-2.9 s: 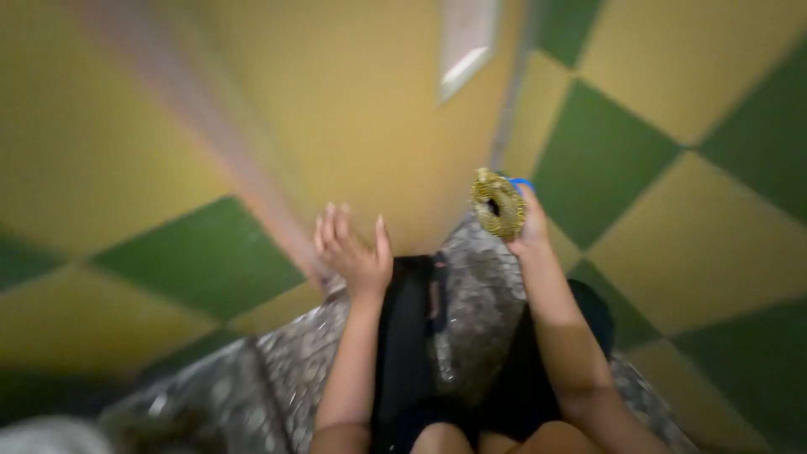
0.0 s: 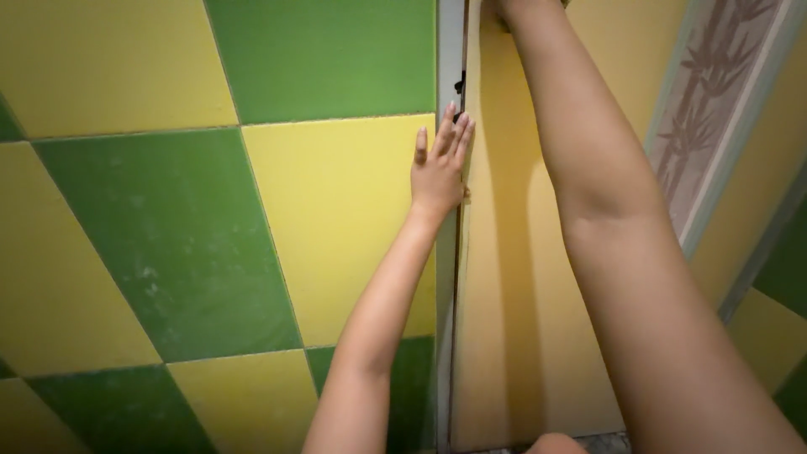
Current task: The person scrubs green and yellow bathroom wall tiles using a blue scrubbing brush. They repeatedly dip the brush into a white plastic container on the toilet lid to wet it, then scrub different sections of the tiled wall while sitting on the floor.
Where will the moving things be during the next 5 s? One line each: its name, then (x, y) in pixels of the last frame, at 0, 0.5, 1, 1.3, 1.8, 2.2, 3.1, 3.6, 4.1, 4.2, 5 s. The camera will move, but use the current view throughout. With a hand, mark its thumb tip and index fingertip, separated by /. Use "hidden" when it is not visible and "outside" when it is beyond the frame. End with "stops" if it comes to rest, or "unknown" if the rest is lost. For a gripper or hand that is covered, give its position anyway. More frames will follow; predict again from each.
blue-handled gold scrubbing brush: hidden hidden (663, 161) (547, 375) (287, 449) outside outside outside outside (247, 450) (645, 387)
left hand: (457, 174)/(468, 116) (475, 169)/(493, 116) (584, 262)/(599, 211) (481, 416)/(464, 369) outside/(139, 446) outside outside outside outside outside outside

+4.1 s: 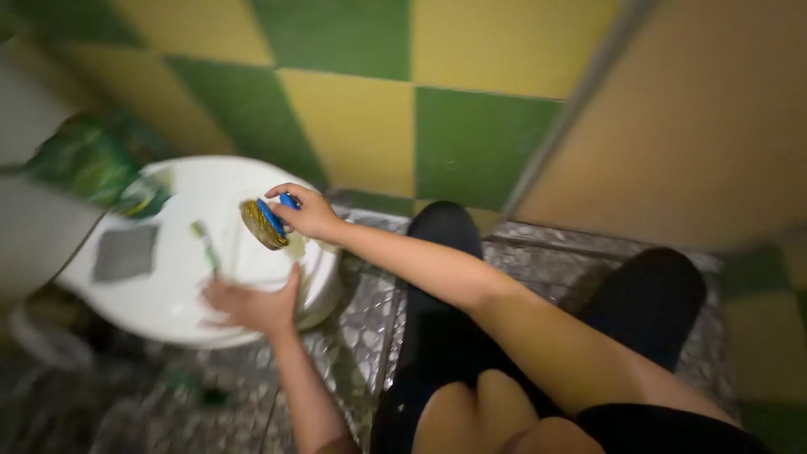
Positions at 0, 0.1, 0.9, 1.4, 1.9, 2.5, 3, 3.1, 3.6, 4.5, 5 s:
blue-handled gold scrubbing brush: (267, 222) (317, 185) (733, 6) outside (688, 54) (639, 123) (610, 150) (622, 143) (562, 174) (552, 192) (543, 211)
left hand: (294, 263)/(209, 276) (303, 263)/(217, 276) (631, 167)/(628, 149) (621, 159)/(620, 149) (602, 149)/(607, 140) (577, 144)/(583, 136) (557, 139)/(567, 133) (555, 141)/(566, 133) (562, 131)/(566, 127) (592, 133)/(588, 137) (587, 143)/(585, 149)
right hand: (278, 207)/(272, 200) (342, 174)/(327, 170) (712, 21)/(732, 14) outside (675, 69)/(686, 68) (623, 121)/(631, 122) (597, 153)/(604, 153) (610, 148)/(618, 148) (552, 185)/(556, 179) (539, 195)/(555, 196) (527, 212)/(542, 215)

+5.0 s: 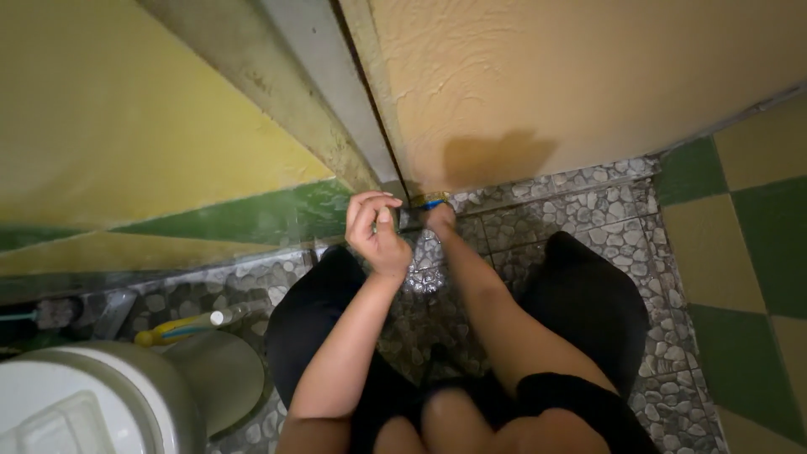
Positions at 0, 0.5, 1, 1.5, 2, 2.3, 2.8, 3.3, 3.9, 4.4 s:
blue-handled gold scrubbing brush: (434, 202) (417, 201) (450, 201) (466, 189) (470, 195) (494, 186) (526, 215) (533, 216) (546, 212) (536, 204)
left hand: (386, 204)/(396, 200) (405, 197)/(414, 194) (443, 173)/(441, 171) (451, 172)/(445, 171) (457, 175)/(451, 171) (480, 178)/(472, 174) (483, 177)/(490, 176) (489, 177)/(498, 177) (499, 184)/(506, 183) (504, 200)/(510, 193)
right hand: (417, 210)/(435, 205) (402, 205)/(413, 205) (432, 205)/(442, 209) (462, 196)/(469, 202) (470, 204)/(473, 208) (503, 201)/(504, 200) (548, 215)/(547, 216) (545, 216)/(547, 218) (567, 215)/(568, 217) (558, 204)/(559, 207)

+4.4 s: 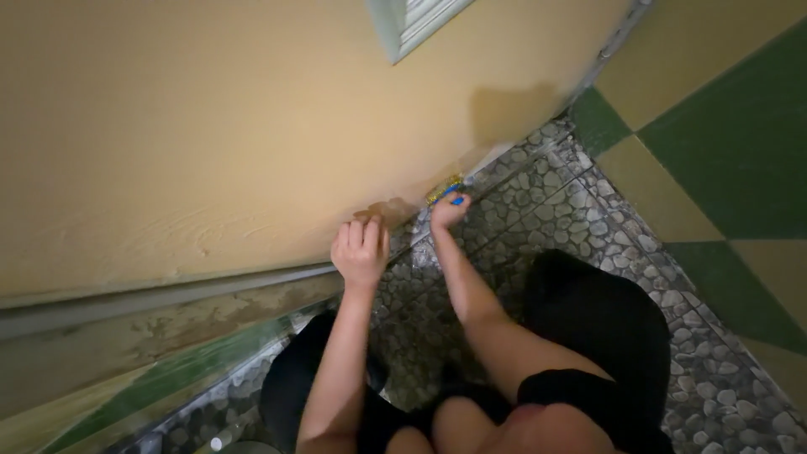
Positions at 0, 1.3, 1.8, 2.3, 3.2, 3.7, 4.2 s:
blue-handled gold scrubbing brush: (446, 190) (520, 150) (520, 147) (498, 145) (381, 178) (402, 121) (364, 169)
left hand: (380, 221)/(378, 215) (374, 227)/(369, 219) (372, 228)/(368, 222) (371, 228)/(365, 221) (350, 241)/(335, 231) (341, 258)/(326, 251) (301, 344)/(274, 337)
right hand: (464, 181)/(468, 183) (551, 135)/(549, 137) (535, 143)/(536, 147) (507, 147)/(508, 152) (428, 165)/(433, 165) (411, 126)/(418, 132) (382, 159)/(385, 164)

